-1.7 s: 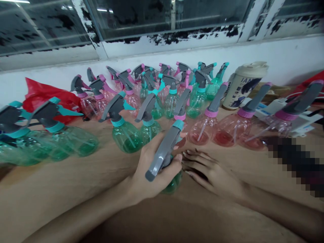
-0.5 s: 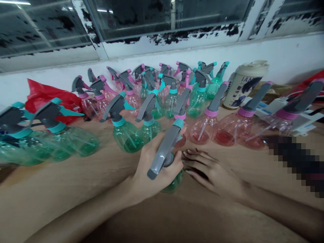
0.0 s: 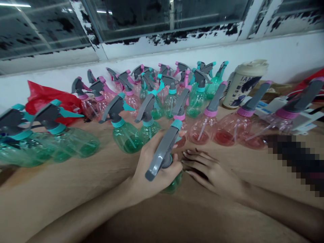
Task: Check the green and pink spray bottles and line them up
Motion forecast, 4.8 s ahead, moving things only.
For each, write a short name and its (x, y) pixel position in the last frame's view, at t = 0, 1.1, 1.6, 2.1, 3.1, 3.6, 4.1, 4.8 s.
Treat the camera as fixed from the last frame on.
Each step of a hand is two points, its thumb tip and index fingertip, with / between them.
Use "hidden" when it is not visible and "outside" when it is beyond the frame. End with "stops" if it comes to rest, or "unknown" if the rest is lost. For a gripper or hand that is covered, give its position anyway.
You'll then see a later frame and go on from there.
green spray bottle with grey and teal trigger: (168, 164) (167, 162) (167, 162) (165, 161) (88, 162) (101, 143) (105, 137) (100, 135)
green spray bottle with grey and teal trigger: (122, 129) (122, 129) (122, 129) (122, 129) (122, 129) (122, 129) (123, 134) (125, 138)
left hand: (174, 156)/(182, 137) (175, 153)/(182, 139) (181, 154)/(179, 136) (181, 160)/(173, 146) (81, 166)/(78, 156) (92, 144)/(89, 142) (96, 136)/(93, 131) (88, 146)/(79, 131)
right hand: (192, 173)/(182, 165) (192, 173)/(182, 165) (192, 173)/(182, 165) (192, 173)/(182, 166) (188, 172)/(182, 163) (135, 155)/(142, 142) (108, 141)/(129, 117) (110, 143)/(129, 129)

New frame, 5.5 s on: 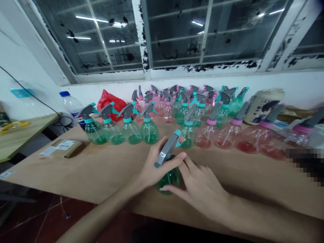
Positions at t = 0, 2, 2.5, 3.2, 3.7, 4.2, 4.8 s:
green spray bottle with grey and teal trigger: (169, 170) hidden (193, 150) (194, 148) (195, 148) (193, 149) (195, 147)
right hand: (164, 187)/(173, 160) (214, 167)/(205, 161) stops

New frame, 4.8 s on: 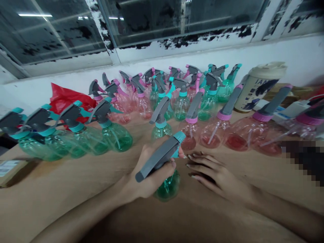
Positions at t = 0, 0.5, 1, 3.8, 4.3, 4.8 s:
left hand: (172, 162)/(181, 160) (171, 161)/(172, 163) (169, 159)/(171, 162) unknown

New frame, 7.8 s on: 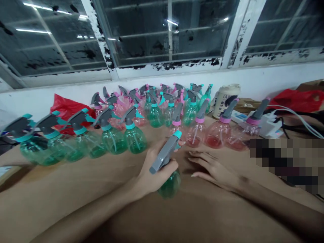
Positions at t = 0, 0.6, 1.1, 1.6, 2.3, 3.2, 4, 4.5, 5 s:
green spray bottle with grey and teal trigger: (164, 174) (171, 156) (169, 154) (168, 151) (165, 146) stops
right hand: (194, 175)/(188, 159) (192, 168)/(186, 160) (193, 168)/(186, 160) stops

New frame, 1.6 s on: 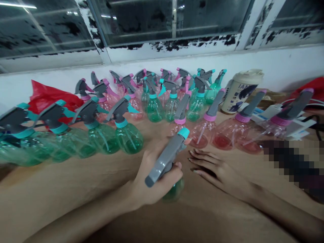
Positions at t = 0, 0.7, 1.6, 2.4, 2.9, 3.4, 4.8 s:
green spray bottle with grey and teal trigger: (169, 169) (164, 162) (165, 165) (167, 163) stops
left hand: (176, 163)/(181, 159) (174, 152)/(174, 149) (175, 156)/(179, 153) (175, 156)/(176, 153) (175, 157)/(180, 149) (174, 156)/(178, 152) (173, 155)/(180, 143)

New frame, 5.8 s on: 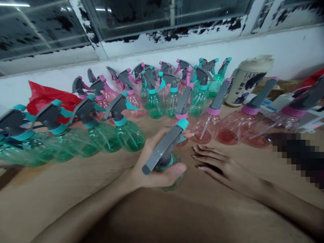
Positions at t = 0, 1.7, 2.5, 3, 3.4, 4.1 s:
green spray bottle with grey and teal trigger: (167, 161) hidden (154, 158) (154, 136) (153, 132) (153, 126)
pink spray bottle with grey and pink trigger: (181, 119) (181, 119) (180, 123) (188, 133) (192, 143) (209, 165)
right hand: (204, 170)/(192, 163) (204, 164)/(194, 154) (177, 126)/(185, 118) (182, 139)/(192, 129) (188, 151)/(195, 135) (206, 177)/(210, 157)

